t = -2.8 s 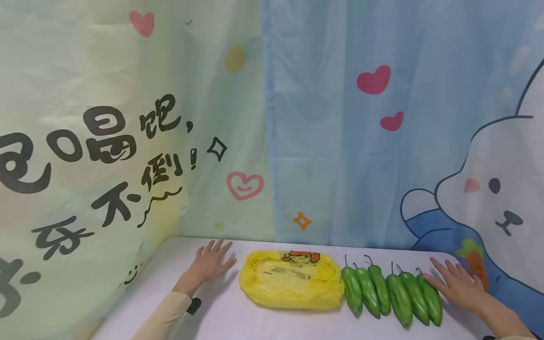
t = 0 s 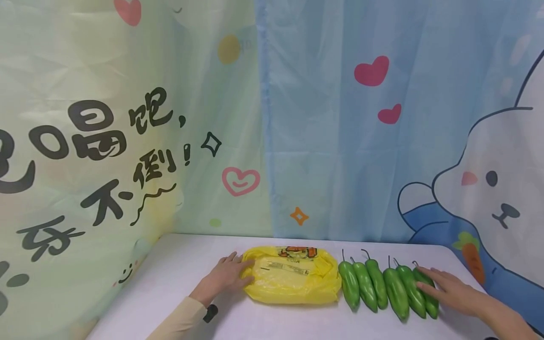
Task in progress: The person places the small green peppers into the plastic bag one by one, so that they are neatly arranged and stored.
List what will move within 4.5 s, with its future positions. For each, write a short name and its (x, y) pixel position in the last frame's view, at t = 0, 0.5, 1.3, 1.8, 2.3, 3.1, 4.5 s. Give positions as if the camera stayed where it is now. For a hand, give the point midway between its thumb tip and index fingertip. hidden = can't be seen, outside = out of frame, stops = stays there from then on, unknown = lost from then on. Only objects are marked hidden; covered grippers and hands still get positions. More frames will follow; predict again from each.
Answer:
small green pepper: (428, 290) (428, 290) (431, 290) (431, 289) (432, 287) (433, 283) (421, 273)

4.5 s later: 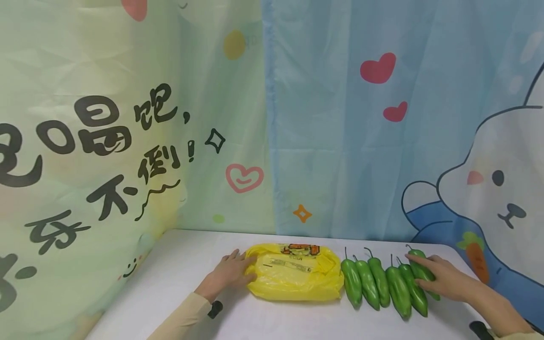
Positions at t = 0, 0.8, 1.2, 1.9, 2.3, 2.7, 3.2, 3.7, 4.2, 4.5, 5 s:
small green pepper: (424, 272) (413, 271) (409, 270) (401, 267) (394, 267) (389, 266) (383, 264) (375, 262) (366, 258) (360, 256) (353, 255)
right hand: (413, 265) (403, 264) (400, 263) (392, 261) (385, 260) (381, 260) (375, 260) (368, 258) (359, 255) (354, 254) (347, 253)

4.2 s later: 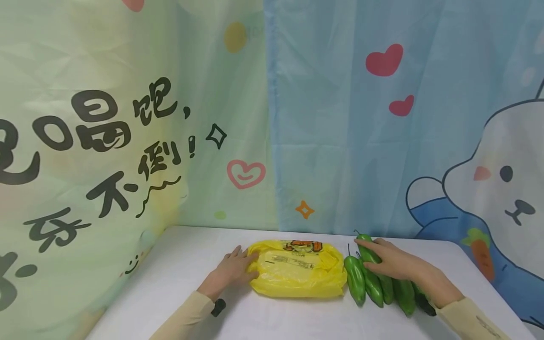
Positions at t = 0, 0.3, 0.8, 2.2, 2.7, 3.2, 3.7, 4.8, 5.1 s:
small green pepper: (370, 255) (364, 253) (356, 252) (334, 251) (327, 252) (315, 255) (302, 257) (278, 261) (273, 259)
right hand: (363, 252) (357, 251) (350, 250) (327, 248) (319, 248) (309, 250) (298, 252) (275, 255) (271, 254)

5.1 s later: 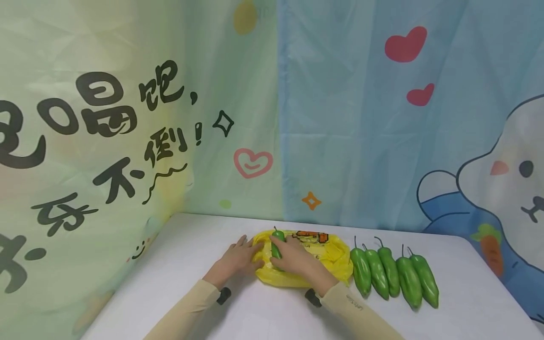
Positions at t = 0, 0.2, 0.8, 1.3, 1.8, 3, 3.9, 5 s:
right hand: (276, 245) (275, 245) (273, 249) (272, 249) (272, 250) (272, 244) (282, 239) (308, 239)

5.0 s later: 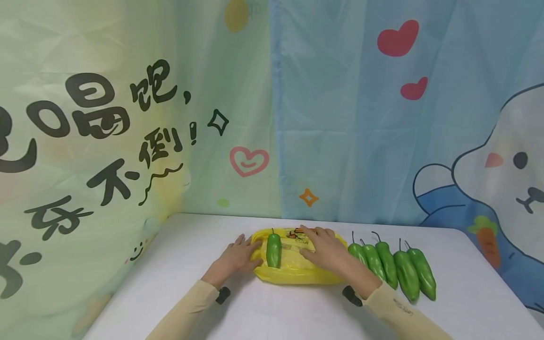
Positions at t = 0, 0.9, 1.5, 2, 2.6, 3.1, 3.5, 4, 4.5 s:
right hand: (306, 236) (326, 242) (335, 243) (344, 245) (357, 250) (369, 250) (383, 249) (404, 251) (418, 263)

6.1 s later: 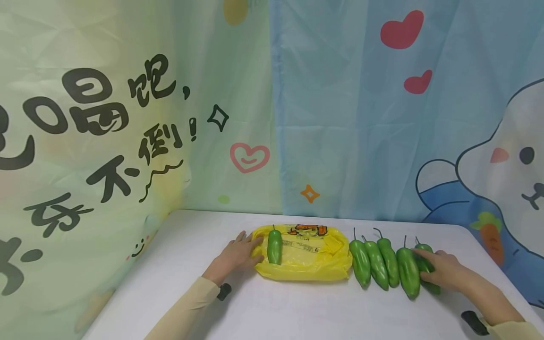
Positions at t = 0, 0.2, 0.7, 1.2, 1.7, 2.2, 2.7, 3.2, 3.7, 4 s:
small green pepper: (428, 268) (428, 268) (428, 267) (430, 265) (432, 262) (432, 260) (427, 258) (421, 256) (417, 254) (410, 252)
right hand: (418, 260) (418, 260) (418, 259) (420, 257) (421, 254) (421, 252) (417, 251) (411, 249) (407, 247) (402, 246)

